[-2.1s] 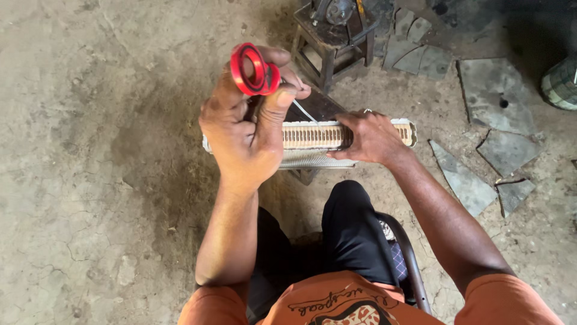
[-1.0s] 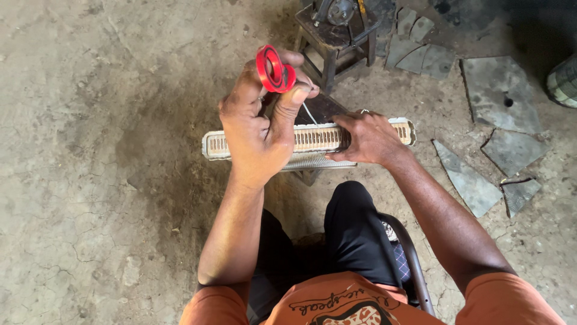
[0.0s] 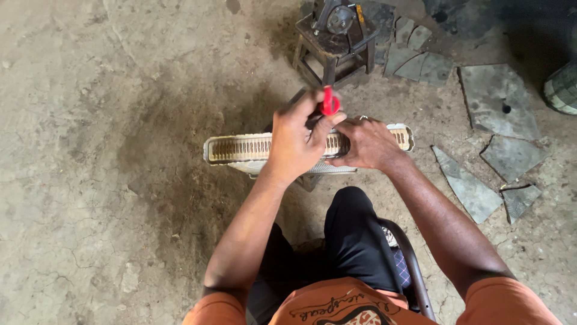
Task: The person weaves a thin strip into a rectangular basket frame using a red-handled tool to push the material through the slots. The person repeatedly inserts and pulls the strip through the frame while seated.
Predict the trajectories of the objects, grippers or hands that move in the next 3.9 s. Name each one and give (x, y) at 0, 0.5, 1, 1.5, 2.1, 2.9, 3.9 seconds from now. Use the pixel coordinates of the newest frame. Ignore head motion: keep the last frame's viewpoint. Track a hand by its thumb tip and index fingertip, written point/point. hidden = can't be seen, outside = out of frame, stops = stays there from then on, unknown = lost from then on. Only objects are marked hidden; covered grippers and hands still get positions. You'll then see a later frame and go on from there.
thin metal rod with red ring handle: (329, 103) (338, 114) (322, 133) (319, 129) (321, 130) (328, 128) (326, 133)
left hand: (339, 113)/(335, 97) (345, 123)/(338, 109) (327, 142)/(320, 132) (328, 137)/(319, 129) (323, 140)/(320, 130) (335, 138)/(325, 129) (326, 143)/(320, 125)

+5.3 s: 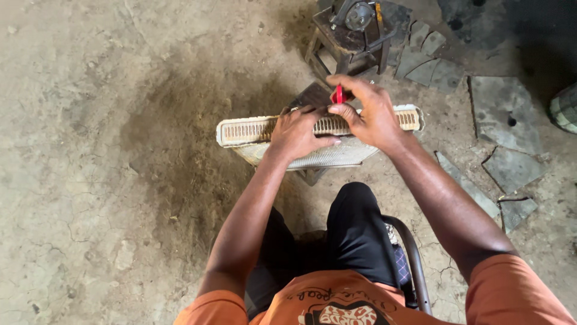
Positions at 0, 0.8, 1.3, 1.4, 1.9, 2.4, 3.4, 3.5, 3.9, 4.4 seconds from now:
thin metal rod with red ring handle: (339, 95) (334, 117) (336, 108) (336, 113) (346, 97) (337, 118) (343, 113) (340, 119) (361, 84) (341, 123)
right hand: (330, 109)/(332, 80) (331, 125)/(325, 103) (330, 118)/(329, 92) (332, 124)/(330, 100) (335, 108)/(339, 80) (333, 126)/(331, 106) (339, 123)/(339, 101) (338, 126)/(333, 106) (353, 97)/(360, 66) (338, 132)/(335, 111)

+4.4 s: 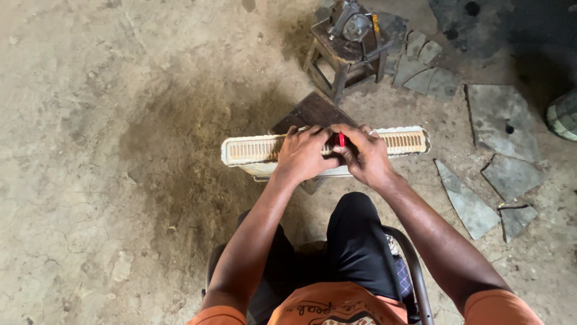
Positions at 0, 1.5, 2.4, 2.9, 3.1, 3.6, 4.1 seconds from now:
thin metal rod with red ring handle: (342, 140) (358, 117) (353, 127) (346, 138) (345, 139) (360, 127) (345, 139)
left hand: (338, 163)/(330, 135) (332, 166)/(316, 129) (332, 168)/(315, 129) (332, 164)/(318, 126) stops
right hand: (339, 148)/(337, 128) (345, 130)/(356, 101) (347, 138)/(351, 112) (340, 148)/(341, 125) (340, 149)/(340, 126) (350, 135)/(356, 108) (341, 148)/(340, 125)

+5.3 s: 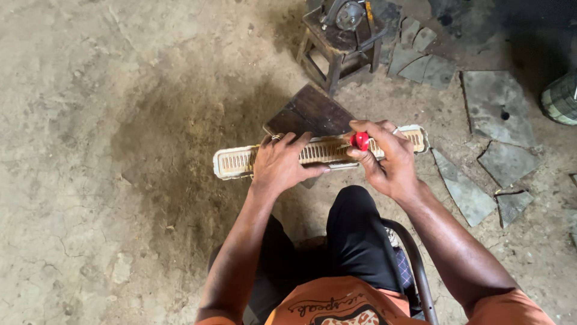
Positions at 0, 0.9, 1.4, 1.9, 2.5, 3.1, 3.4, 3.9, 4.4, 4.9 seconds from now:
thin metal rod with red ring handle: (361, 141) (360, 132) (340, 146) (425, 83) (428, 87) (421, 86) (419, 85) (448, 80) (378, 114) (345, 145)
right hand: (348, 150)/(356, 124) (352, 142)/(360, 116) (337, 154)/(336, 133) (415, 106)/(434, 47) (454, 61)/(476, 21) (443, 58)/(456, 21) (438, 56)/(448, 23) (445, 78)/(478, 37) (367, 106)/(373, 95) (333, 144)/(339, 134)

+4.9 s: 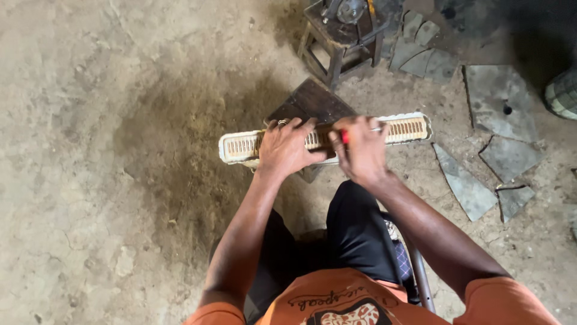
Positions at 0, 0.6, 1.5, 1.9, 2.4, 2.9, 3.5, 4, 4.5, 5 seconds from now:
thin metal rod with red ring handle: (345, 137) (372, 118) (359, 129) (344, 138) (374, 127) (354, 135) (333, 138) (342, 128) stops
left hand: (327, 159)/(312, 120) (326, 158)/(311, 120) (330, 161)/(313, 122) (329, 163)/(316, 124) (330, 160)/(312, 120) (331, 161)/(316, 120) (344, 155)/(343, 114) (352, 139)/(352, 109) (348, 137)/(344, 103) (345, 139)/(343, 113)
right hand: (334, 136)/(340, 126) (359, 119)/(364, 108) (347, 122)/(350, 114) (336, 135)/(338, 125) (358, 113)/(360, 103) (341, 124)/(340, 115) (339, 163)/(339, 123) (338, 160)/(344, 122) (336, 163)/(338, 122) (338, 163)/(344, 124)

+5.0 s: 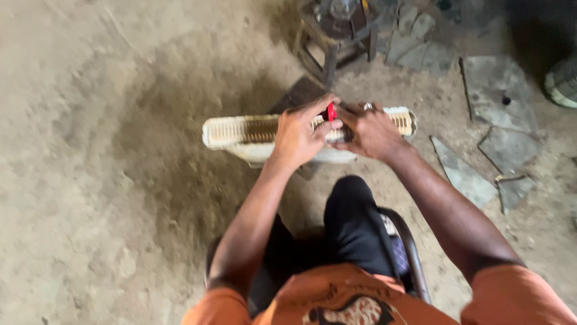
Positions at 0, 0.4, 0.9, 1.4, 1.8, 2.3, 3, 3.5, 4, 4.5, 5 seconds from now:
thin metal rod with red ring handle: (331, 113) (327, 113) (329, 113) (319, 98) (328, 93) (336, 114) (324, 123) (307, 56) (280, 63) (292, 64) (294, 63)
left hand: (337, 124)/(333, 98) (338, 121)/(333, 92) (334, 124)/(332, 100) (331, 113)/(320, 75) (342, 106)/(331, 66) (337, 124)/(341, 95) (326, 132)/(329, 107) (329, 61)/(301, 13) (305, 80)/(265, 22) (315, 78)/(282, 27) (316, 78)/(286, 27)
right hand: (333, 150)/(338, 111) (333, 151)/(335, 110) (333, 150)/(335, 112) (332, 150)/(333, 108) (334, 149)/(337, 114) (333, 147)/(337, 119) (333, 150)/(332, 107) (329, 150)/(324, 105) (331, 148)/(330, 103) stops

